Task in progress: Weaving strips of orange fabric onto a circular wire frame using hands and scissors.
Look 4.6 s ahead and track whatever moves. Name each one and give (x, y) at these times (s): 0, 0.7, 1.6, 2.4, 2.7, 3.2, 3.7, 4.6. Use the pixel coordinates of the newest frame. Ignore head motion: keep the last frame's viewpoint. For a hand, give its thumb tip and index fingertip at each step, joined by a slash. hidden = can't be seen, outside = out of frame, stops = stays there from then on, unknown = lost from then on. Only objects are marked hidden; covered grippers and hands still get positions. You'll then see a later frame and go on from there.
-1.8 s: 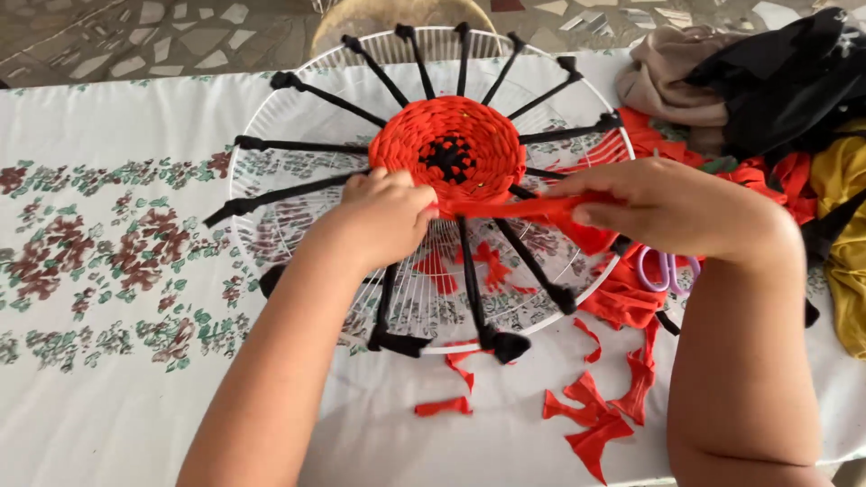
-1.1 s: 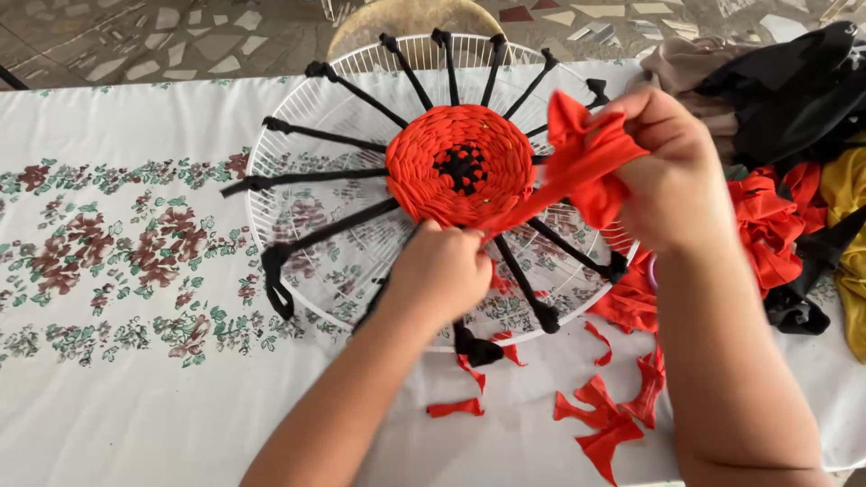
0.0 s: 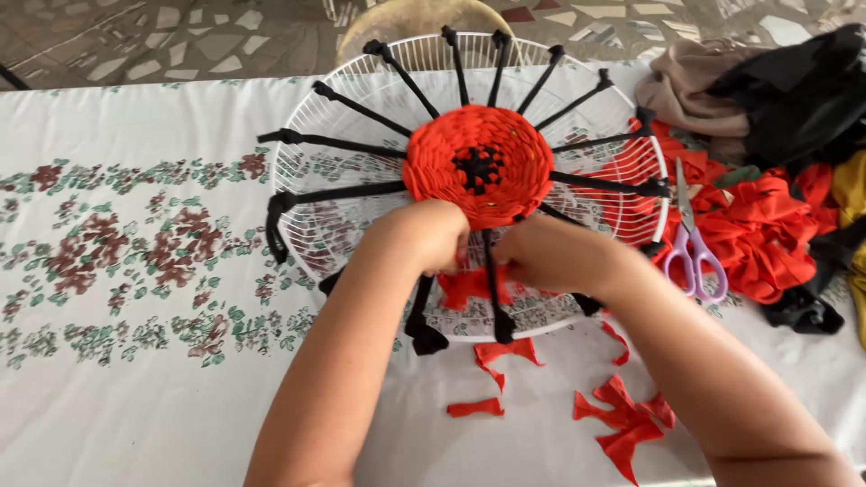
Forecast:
round white wire frame with black spokes and orange weave: (476, 170) (476, 165) (485, 166) (487, 168) (482, 168) (486, 165) (487, 163) (486, 145)
narrow orange fabric weaving strip: (474, 284) (508, 296) (462, 274) (465, 287) (580, 194) (507, 287) (492, 270) (576, 191)
left hand: (445, 273)/(448, 272) (544, 245)/(491, 249) (427, 261)/(448, 230) (440, 284)/(467, 245) (402, 274)/(426, 236) (497, 284)/(490, 261) (479, 247)/(479, 239) (395, 234)/(412, 228)
right hand: (513, 279)/(515, 279) (512, 298)/(511, 273) (530, 301)/(506, 304) (491, 299)/(479, 293) (626, 166)/(620, 159) (530, 308)/(509, 285) (506, 291)/(504, 284) (602, 204)/(590, 184)

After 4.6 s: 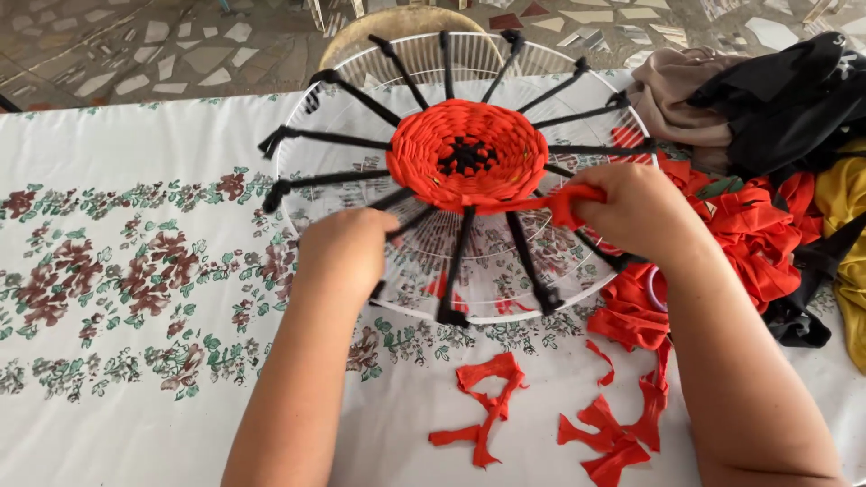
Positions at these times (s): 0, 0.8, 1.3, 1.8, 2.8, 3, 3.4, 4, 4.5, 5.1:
round white wire frame with black spokes and orange weave: (465, 160) (458, 167) (470, 167) (463, 164) (459, 166) (460, 168) (458, 168) (447, 168) (453, 165) (456, 166)
narrow orange fabric weaving strip: (558, 204) (507, 255) (517, 249) (510, 240) (517, 232) (503, 223) (500, 264) (515, 214) (481, 246) (494, 231)
left hand: (375, 254)/(393, 247) (489, 280)/(479, 283) (440, 281)/(466, 255) (492, 255)/(503, 244) (375, 259)/(397, 259) (430, 241)/(446, 233) (509, 294)/(488, 265) (363, 259)/(386, 249) (504, 289)/(499, 274) (453, 295)/(499, 290)
right hand: (584, 218)/(572, 197) (555, 247)/(542, 238) (529, 259)/(527, 244) (516, 247)/(516, 234) (528, 242)/(531, 228) (512, 236)/(516, 213) (563, 240)/(543, 230) (564, 210)/(562, 194) (526, 275)/(501, 258) (546, 252)/(543, 247)

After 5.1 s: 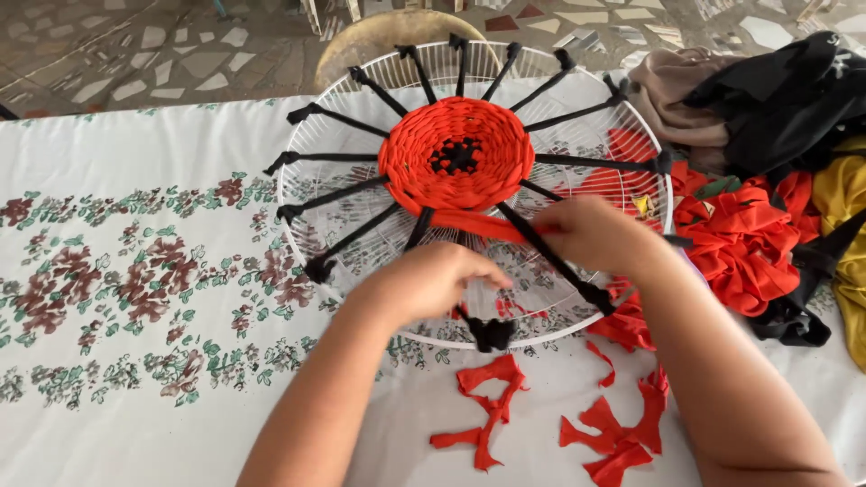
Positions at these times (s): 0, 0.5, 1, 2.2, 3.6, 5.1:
narrow orange fabric weaving strip: (494, 227) (512, 210) (486, 235) (523, 191) (504, 205) (504, 205)
ragged orange fabric scrap: (624, 322) (624, 322) (624, 322) (624, 322) (650, 219) (661, 400)
left hand: (454, 291)/(499, 286) (458, 245)/(461, 223) (468, 280)/(489, 254) (416, 266)/(400, 283) (629, 265)/(636, 217) (607, 303)/(656, 255)
right hand: (546, 248)/(543, 243) (536, 227)/(527, 209) (538, 261)/(516, 254) (548, 191)/(543, 185) (646, 202)/(644, 190) (625, 266)/(630, 254)

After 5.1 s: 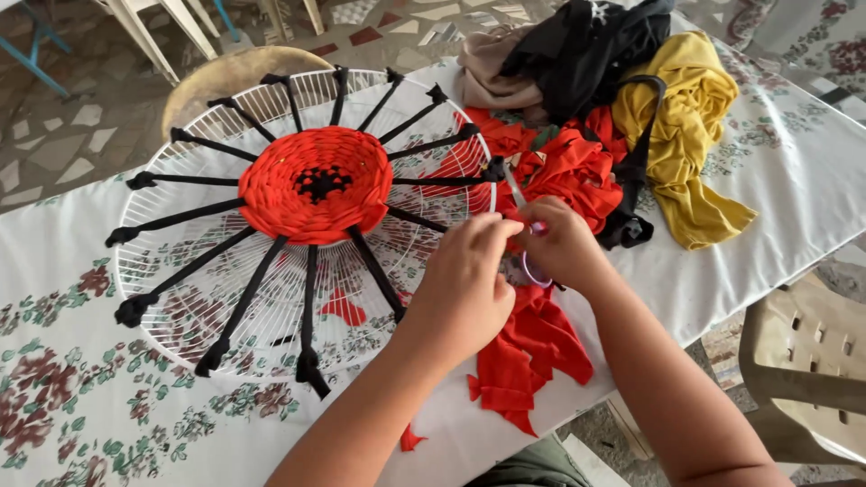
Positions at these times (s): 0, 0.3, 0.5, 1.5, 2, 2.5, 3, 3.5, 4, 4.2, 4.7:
purple-handled scissors: (525, 223) (535, 293) stops
orange fabric strip with white lettering: hidden (555, 150) (544, 137) (548, 218) (572, 144) (290, 256) (185, 321) (547, 271) (540, 273) (544, 276) (549, 270)
wide orange fabric piece: hidden hidden hidden (475, 132) (475, 132) (475, 132) (475, 132) (475, 132) (490, 129) (500, 100) (457, 222)
crumpled bundle of orange fabric: (568, 169) (568, 169) (551, 188) (539, 186) (534, 203) (553, 198) (553, 198) (538, 194) (541, 178) stops
left hand: (495, 278)/(521, 223) (530, 263)/(537, 226) (537, 225)/(521, 159) (494, 299)/(517, 230) (519, 261)/(496, 195) (181, 197)/(215, 160) (41, 209)/(99, 194) (500, 304)/(515, 232) (546, 342)/(541, 311) (556, 362)/(539, 323) (433, 217)/(426, 185)
right hand: (515, 239)/(516, 227) (570, 169)/(567, 127) (572, 125)/(561, 108) (559, 196)/(556, 179) (629, 98)/(629, 94) (507, 312)/(478, 283) (569, 334)/(564, 325) (565, 190)/(553, 176) (513, 155)/(506, 136) (527, 71)/(524, 83) (486, 179)/(473, 180)

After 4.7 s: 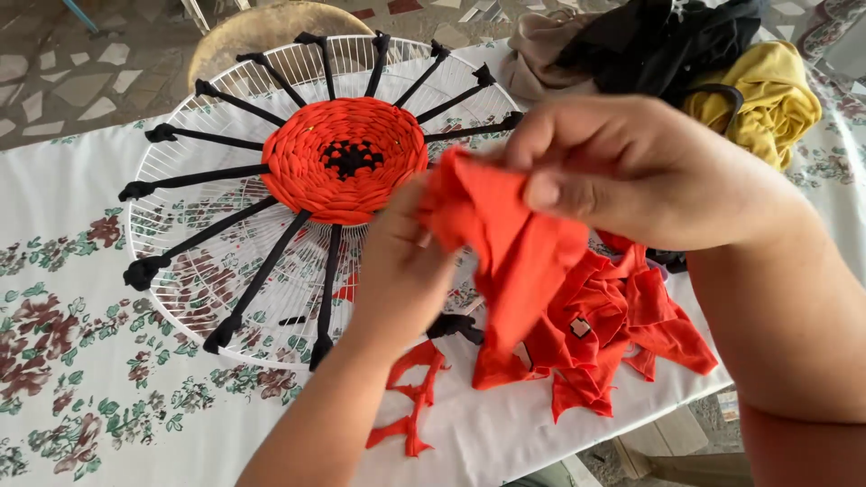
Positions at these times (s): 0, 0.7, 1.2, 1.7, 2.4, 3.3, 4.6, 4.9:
purple-handled scissors: (640, 283) (640, 283) (640, 283) (640, 283) (624, 261) (413, 276) (451, 125) (359, 203)
orange fabric strip with white lettering: (602, 308) (593, 268) (644, 199) hidden hidden hidden hidden hidden
wide orange fabric piece: (507, 243) (372, 268) (441, 314) (466, 337) (466, 337) (400, 366) (361, 205) (310, 220)
crumpled bundle of orange fabric: (583, 189) (583, 189) (605, 225) (618, 208) (640, 201) (639, 248) stops
left hand: (472, 227)/(467, 189) (332, 192)/(311, 152) (422, 245)/(457, 221) (548, 300)/(551, 248) (593, 274)/(565, 268) (396, 276)/(383, 275) (288, 160)/(297, 163) (182, 132)/(201, 123)
right hand: (542, 194)/(526, 194) (660, 251)/(635, 229) (582, 302)/(563, 250) (665, 220)/(668, 207) (718, 188)/(701, 166) (515, 214)/(489, 186) (475, 163)/(467, 162) (443, 255)/(442, 237)

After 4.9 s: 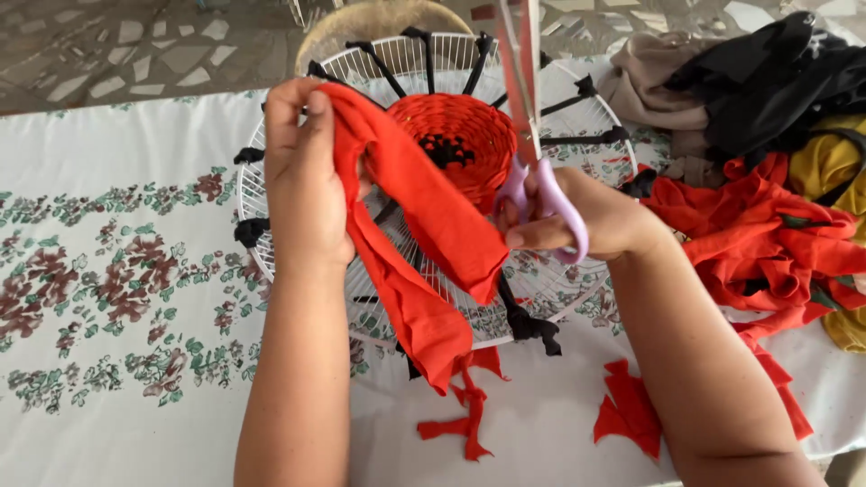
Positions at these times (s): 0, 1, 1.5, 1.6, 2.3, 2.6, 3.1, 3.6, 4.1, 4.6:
purple-handled scissors: (530, 160) (599, 101) (568, 108) (615, 89) (631, 98) (595, 101) (556, 117) (565, 119) (644, 85) (593, 100)
wide orange fabric piece: (399, 196) (513, 219) (489, 169) (506, 169) (508, 190) (499, 197) (493, 210) (503, 223) (513, 224) (498, 235)
left hand: (322, 98)/(335, 93) (519, 215)/(524, 230) (471, 177)/(462, 109) (499, 190)/(480, 119) (503, 184)/(469, 143) (478, 170)/(451, 131) (499, 177)/(482, 140) (514, 183)/(505, 161) (533, 263)/(510, 254) (513, 221)/(500, 220)
right hand: (520, 245)/(520, 229) (534, 161)/(547, 138) (541, 151)/(529, 180) (564, 127)/(544, 132) (562, 173)/(560, 138) (536, 158)/(564, 124) (489, 184)/(515, 156) (504, 188)/(528, 154) (566, 141)/(582, 134) (526, 174)/(541, 147)

